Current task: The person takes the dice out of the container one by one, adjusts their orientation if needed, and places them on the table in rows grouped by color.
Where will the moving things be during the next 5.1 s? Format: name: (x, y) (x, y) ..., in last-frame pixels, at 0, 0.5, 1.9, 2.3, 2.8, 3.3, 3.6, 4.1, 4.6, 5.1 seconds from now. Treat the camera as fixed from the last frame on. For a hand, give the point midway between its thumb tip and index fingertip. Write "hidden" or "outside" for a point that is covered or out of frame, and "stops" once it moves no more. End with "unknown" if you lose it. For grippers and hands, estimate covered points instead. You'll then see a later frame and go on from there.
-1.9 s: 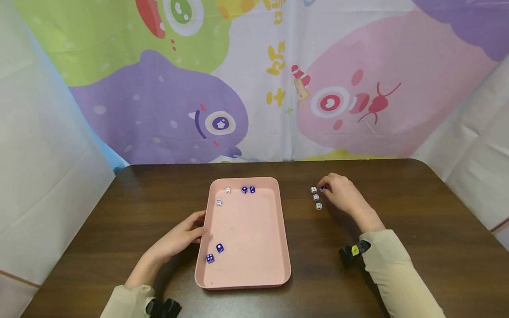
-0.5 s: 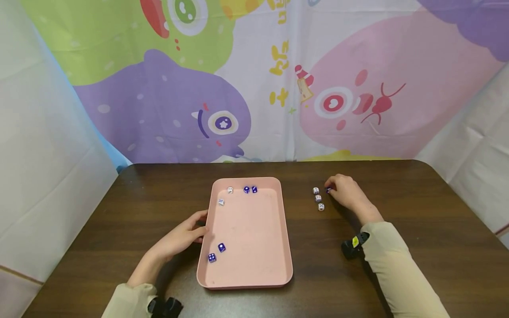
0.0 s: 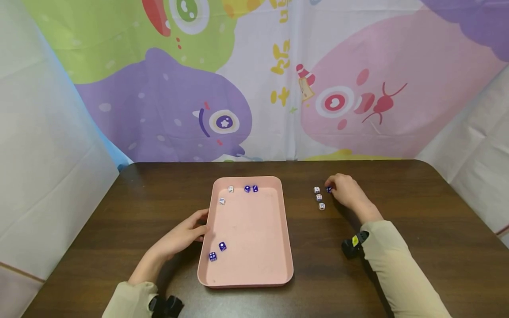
right hand: (323, 187) (318, 184) (277, 206) (267, 212) (252, 220) (236, 236) (229, 243) (220, 254) (221, 254) (225, 254)

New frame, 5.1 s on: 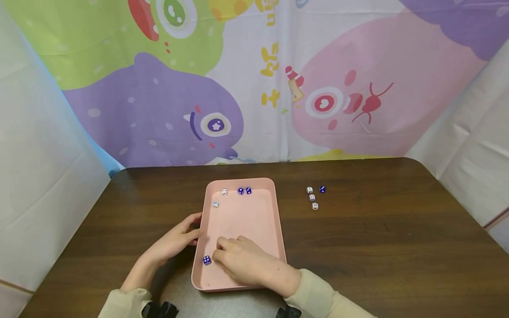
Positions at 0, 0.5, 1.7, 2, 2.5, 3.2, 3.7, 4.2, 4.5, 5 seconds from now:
blue die: hidden hidden (255, 226) (266, 217) (282, 206) (303, 197) (314, 194) (323, 195) stops
right hand: (219, 257) (224, 257) (249, 222) (259, 213) (275, 202) (295, 195) (307, 190) (314, 192) stops

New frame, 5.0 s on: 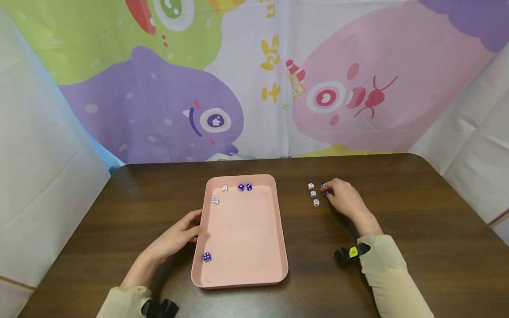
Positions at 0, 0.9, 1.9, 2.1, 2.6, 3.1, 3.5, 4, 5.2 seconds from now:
right hand: (318, 191) (320, 190) (308, 186) (300, 188) (280, 198) (267, 207) (255, 219) (240, 236) (208, 260)

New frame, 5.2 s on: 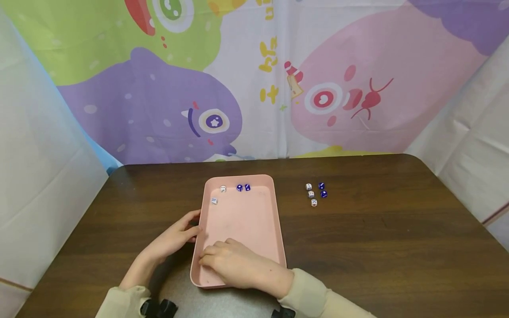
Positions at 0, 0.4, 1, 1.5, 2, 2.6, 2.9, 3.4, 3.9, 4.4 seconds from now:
blue die: hidden hidden hidden hidden (238, 239) (263, 214) (276, 206) (285, 195) (303, 191) (317, 191)
right hand: (207, 260) (209, 260) (217, 263) (227, 257) (237, 241) (260, 214) (271, 206) (278, 195) (296, 190) (309, 190)

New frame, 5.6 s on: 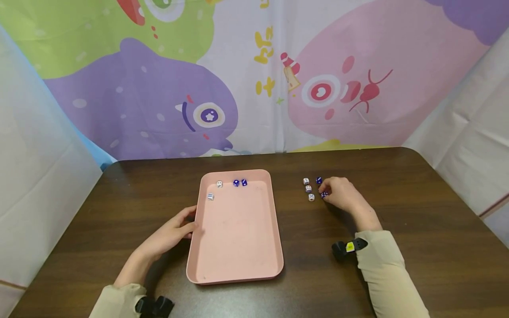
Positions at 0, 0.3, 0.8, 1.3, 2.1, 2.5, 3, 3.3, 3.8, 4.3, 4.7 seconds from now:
blue die: (244, 182) (244, 182) (244, 182) (244, 182) (244, 182) (244, 182) (244, 181) (246, 185) (250, 191) (254, 197) (257, 197)
right hand: (318, 193) (318, 193) (311, 186) (282, 183) (258, 177) (246, 182) (243, 185) (242, 186) (248, 193) stops

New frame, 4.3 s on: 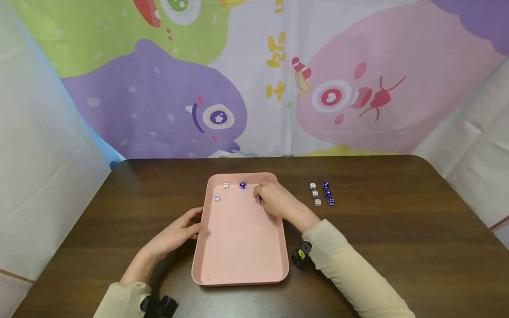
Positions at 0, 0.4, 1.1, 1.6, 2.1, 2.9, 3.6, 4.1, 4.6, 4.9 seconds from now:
blue die: (260, 200) (263, 200) (276, 196) (295, 193) (309, 194) (330, 204) (333, 209) stops
right hand: (256, 196) (258, 198) (271, 193) (288, 191) (303, 191) (324, 202) (327, 206) stops

